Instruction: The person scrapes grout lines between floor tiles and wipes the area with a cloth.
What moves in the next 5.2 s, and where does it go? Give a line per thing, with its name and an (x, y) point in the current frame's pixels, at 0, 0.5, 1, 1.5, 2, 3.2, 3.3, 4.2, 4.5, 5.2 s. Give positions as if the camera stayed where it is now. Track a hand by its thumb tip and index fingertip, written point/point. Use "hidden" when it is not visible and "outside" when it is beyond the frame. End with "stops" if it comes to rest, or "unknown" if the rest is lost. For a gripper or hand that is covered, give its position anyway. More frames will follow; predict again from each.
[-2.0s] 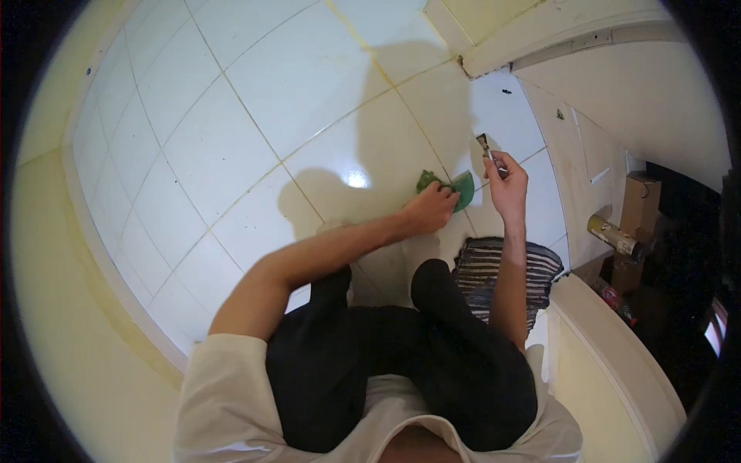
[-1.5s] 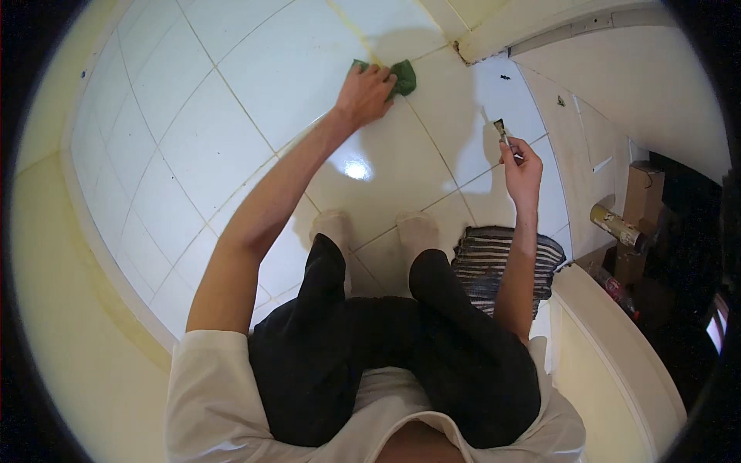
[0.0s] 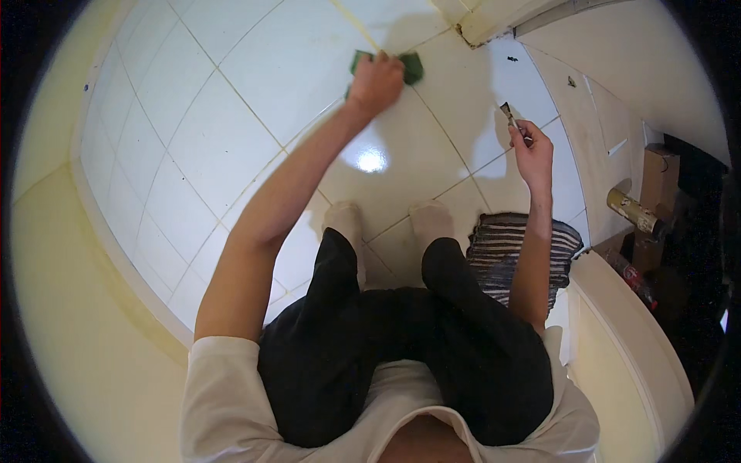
green cloth: (403, 67) (445, 148) (346, 89) (302, 96) (365, 52) (346, 113) (299, 92) (260, 102) stops
small metal scraper: (513, 120) (498, 114) (541, 114) (513, 123) (501, 120) (486, 133) (475, 128) (394, 74) (390, 72) (388, 63)
left hand: (395, 82)/(394, 70) (459, 176)/(459, 169) (343, 97)/(340, 80) (292, 99)/(289, 81) (360, 59)/(367, 41) (348, 110)/(366, 99) (298, 97)/(307, 80) (367, 106)/(372, 85) (369, 110)/(372, 88) (351, 131)/(362, 117)
right hand: (512, 127)/(512, 125) (496, 123)/(497, 120) (540, 127)/(538, 120) (510, 131)/(517, 120) (500, 126)/(503, 115) (485, 136)/(485, 126) (477, 135)/(477, 124) (417, 88)/(404, 69) (408, 92)/(398, 70) (405, 80)/(398, 65)

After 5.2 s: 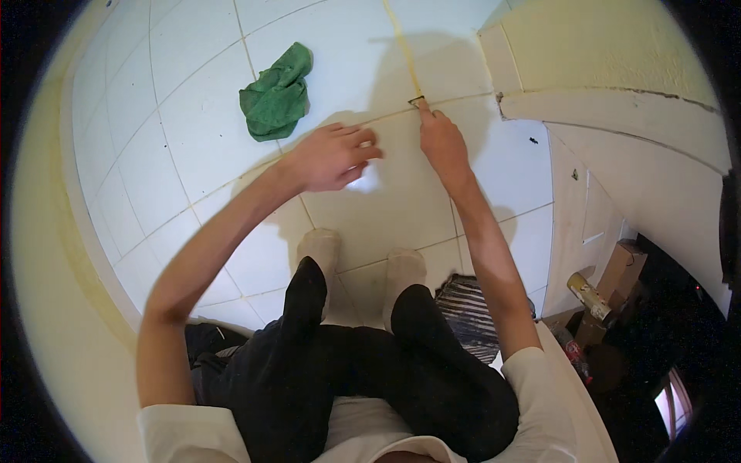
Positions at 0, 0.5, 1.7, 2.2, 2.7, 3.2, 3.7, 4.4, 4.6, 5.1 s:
left hand: (362, 164)/(378, 154) (283, 333)/(287, 336) (288, 272)/(292, 266) (359, 266)/(366, 259) (359, 263)/(361, 259) stops
right hand: (428, 127)/(427, 108) (427, 124)/(424, 106) (431, 114)/(426, 97) (424, 114)/(418, 101) (429, 122)/(422, 105) (425, 126)/(421, 112) (417, 103)/(414, 90) (419, 101)/(416, 99) (418, 105)/(415, 103) (420, 103)/(413, 94)

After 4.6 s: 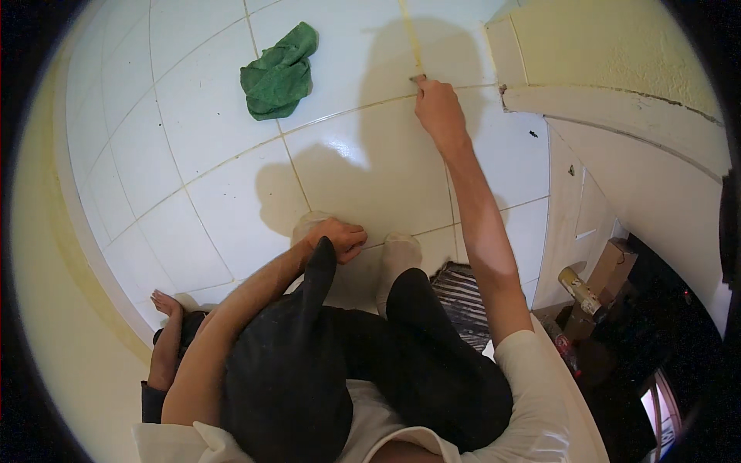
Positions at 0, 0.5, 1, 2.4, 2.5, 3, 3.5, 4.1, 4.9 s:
small metal scraper: (418, 80) (418, 80) (411, 67) (416, 64) (418, 65) (426, 55) (427, 59) (420, 59) (421, 54)
right hand: (422, 90)/(418, 89) (424, 89)/(416, 80) (417, 84)/(410, 74) (419, 73)/(420, 75) (422, 73)/(423, 75) (429, 67)/(424, 60) (428, 69)/(424, 62) (424, 73)/(418, 66) (427, 68)/(420, 56)

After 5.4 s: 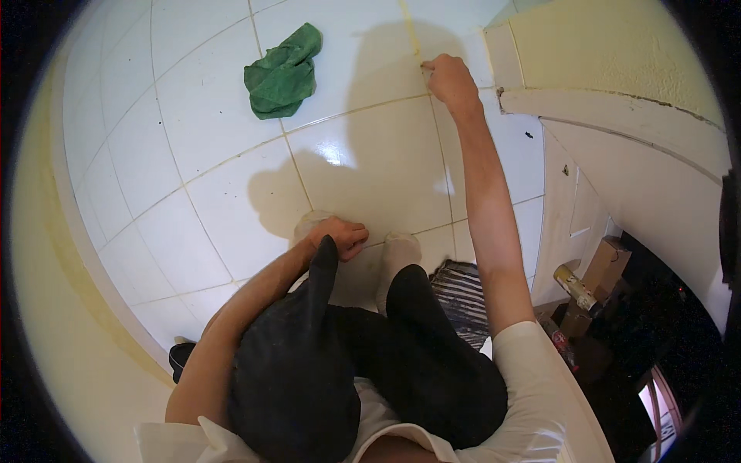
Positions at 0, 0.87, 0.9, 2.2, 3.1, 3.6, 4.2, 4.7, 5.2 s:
small metal scraper: (425, 66) (426, 65) (426, 65) (430, 80) (424, 42) (423, 34) (409, 28) (419, 41) (414, 32)
left hand: (358, 241)/(356, 240) (360, 241)/(359, 238) (361, 242)/(360, 238) (359, 241)/(363, 237) (333, 258)/(352, 236) stops
right hand: (429, 71)/(426, 66) (425, 70)/(424, 58) (426, 72)/(425, 60) (436, 90)/(433, 81) (432, 59)/(427, 47) (433, 45)/(427, 42) (419, 46)/(412, 40) (426, 46)/(418, 39) (422, 52)/(418, 48)

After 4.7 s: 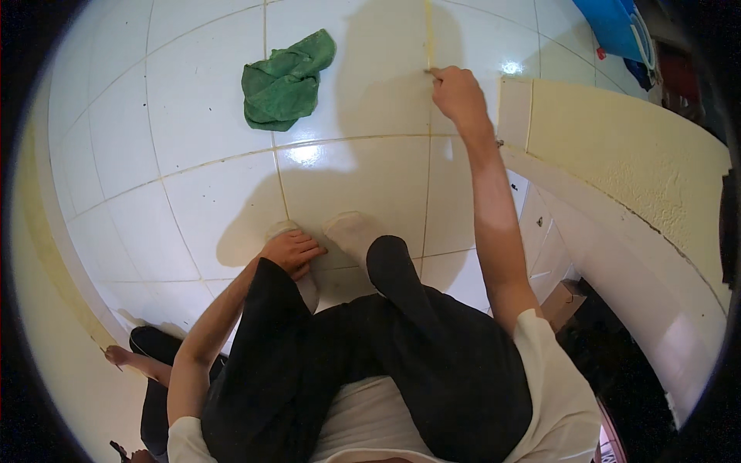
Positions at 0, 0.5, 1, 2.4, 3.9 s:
small metal scraper: (432, 72) (429, 60) (430, 67) (433, 56) (436, 50)

